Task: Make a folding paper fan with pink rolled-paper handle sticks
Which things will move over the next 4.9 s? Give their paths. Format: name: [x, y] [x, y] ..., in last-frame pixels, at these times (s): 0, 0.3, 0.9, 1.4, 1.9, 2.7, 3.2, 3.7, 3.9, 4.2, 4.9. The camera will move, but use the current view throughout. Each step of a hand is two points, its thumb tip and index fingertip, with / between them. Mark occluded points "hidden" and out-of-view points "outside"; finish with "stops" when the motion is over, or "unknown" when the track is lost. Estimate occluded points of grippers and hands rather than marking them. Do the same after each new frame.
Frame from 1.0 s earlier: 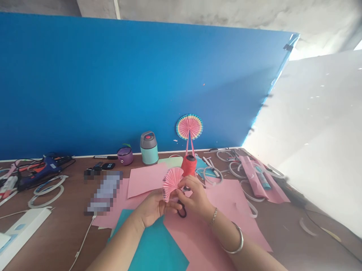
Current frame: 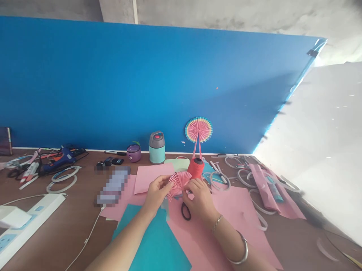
left hand: [176, 181]/[175, 177] [173, 182]/[173, 182] [170, 187]/[168, 181] [169, 187]/[168, 184] [168, 187]/[171, 185] [169, 187]/[169, 185] [168, 186]/[169, 188] [170, 188]/[173, 189] [170, 185]/[172, 184] [170, 186]/[173, 189] [176, 189]/[178, 192]

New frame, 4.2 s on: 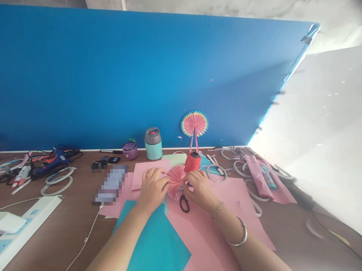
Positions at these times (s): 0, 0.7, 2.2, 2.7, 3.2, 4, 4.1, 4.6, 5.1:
pleated pink paper fan with striped rim: [175, 181] [175, 180] [173, 168] [182, 175] [177, 181] [160, 177] [160, 177] [161, 179] [161, 180]
black-handled scissors: [184, 200] [184, 200] [184, 200] [184, 200] [184, 200] [186, 187] [186, 187] [193, 191] [183, 179]
left hand: [168, 181]/[171, 183] [173, 183]/[175, 186] [164, 171]/[167, 171] [174, 181]/[165, 164] [175, 186]/[179, 184] [160, 173]/[162, 173] [159, 172]/[160, 172] [165, 173]/[164, 176] [165, 173]/[164, 178]
right hand: [186, 182]/[184, 184] [181, 186]/[180, 186] [189, 179]/[185, 172] [184, 178]/[183, 182] [186, 182]/[186, 187] [191, 191]/[186, 185] [192, 193]/[186, 187] [195, 198]/[190, 197] [189, 185]/[182, 178]

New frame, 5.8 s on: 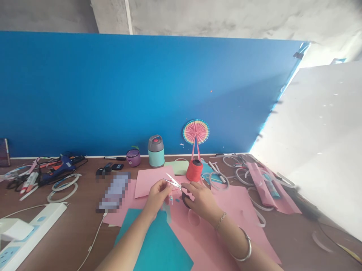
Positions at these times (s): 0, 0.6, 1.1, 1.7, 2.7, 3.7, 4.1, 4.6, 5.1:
pleated pink paper fan with striped rim: [169, 190] [171, 192] [171, 192] [171, 193] [174, 188] [187, 173] [186, 175] [186, 177] [175, 187]
black-handled scissors: [182, 190] [180, 189] [180, 189] [187, 184] [192, 198] stops
left hand: [175, 183]/[173, 189] [176, 185]/[173, 191] [175, 185]/[173, 192] [176, 184]/[173, 191] [175, 193]/[182, 185] [172, 183]/[171, 196] [173, 185]/[175, 195] [170, 187]/[164, 170] [172, 184]/[172, 180]
right hand: [187, 194]/[181, 187] [185, 194]/[180, 186] [185, 193]/[180, 186] [190, 190]/[187, 184] [183, 196]/[182, 196] [197, 181]/[195, 181] [194, 183]/[192, 182] [194, 182]/[194, 187] [184, 193]/[183, 180]

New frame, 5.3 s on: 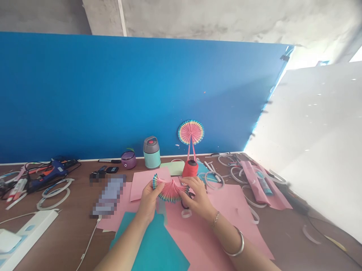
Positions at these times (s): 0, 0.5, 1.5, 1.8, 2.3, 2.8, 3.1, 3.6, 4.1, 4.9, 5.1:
pleated pink paper fan with striped rim: [170, 190] [173, 201] [164, 193] [166, 198] [166, 212] [164, 203] [164, 194] [163, 189] stops
left hand: [164, 182]/[166, 177] [165, 186]/[167, 184] [159, 179]/[158, 176] [162, 180]/[161, 178] [171, 190]/[171, 187] [165, 184]/[164, 179] [158, 179]/[155, 175] [152, 177]/[149, 174] stops
right hand: [182, 191]/[179, 182] [188, 184]/[184, 187] [184, 200]/[178, 195] [186, 200]/[179, 199] [184, 190]/[181, 191] [187, 187]/[185, 193] [187, 189]/[184, 194] [184, 191]/[181, 197] [183, 191]/[176, 191] stops

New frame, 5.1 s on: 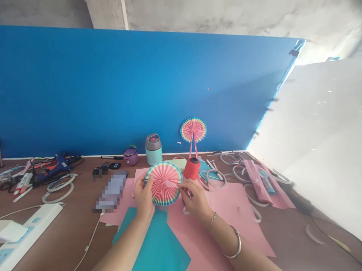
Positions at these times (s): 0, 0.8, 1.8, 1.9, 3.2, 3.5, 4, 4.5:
pleated pink paper fan with striped rim: [164, 184] [166, 182] [165, 171] [165, 172] [179, 177] [184, 184] [185, 180] [185, 179]
left hand: [152, 175]/[149, 172] [154, 171]/[151, 165] [170, 183]/[170, 179] [170, 183]/[169, 180] [175, 186]/[177, 181] [176, 188]/[179, 184] [179, 188]/[182, 186] [180, 190]/[181, 186]
right hand: [183, 189]/[177, 188] [183, 186]/[180, 187] [180, 190]/[172, 187] [179, 192]/[170, 188] [186, 182]/[183, 182] [193, 176]/[191, 174] [194, 173]/[193, 174] [195, 174]/[193, 172]

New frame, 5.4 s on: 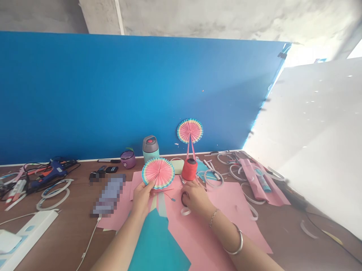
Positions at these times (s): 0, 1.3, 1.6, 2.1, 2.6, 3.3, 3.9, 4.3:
small pink paper sheet: [140, 183] [171, 190] [180, 190] [183, 182] [180, 195] [182, 185] [178, 193] [176, 193]
left hand: [158, 179]/[155, 180] [154, 180]/[151, 183] [153, 182]/[147, 177] [164, 191]/[173, 189] [166, 176]/[165, 172] [170, 209]/[168, 183] [152, 207]/[164, 210] [151, 210]/[158, 214]
right hand: [188, 195]/[182, 195] [188, 204]/[184, 204] [192, 202]/[191, 201] [195, 186]/[191, 185] [202, 206]/[197, 207] [200, 191]/[201, 192] [206, 206]/[201, 208] [202, 206]/[199, 210]

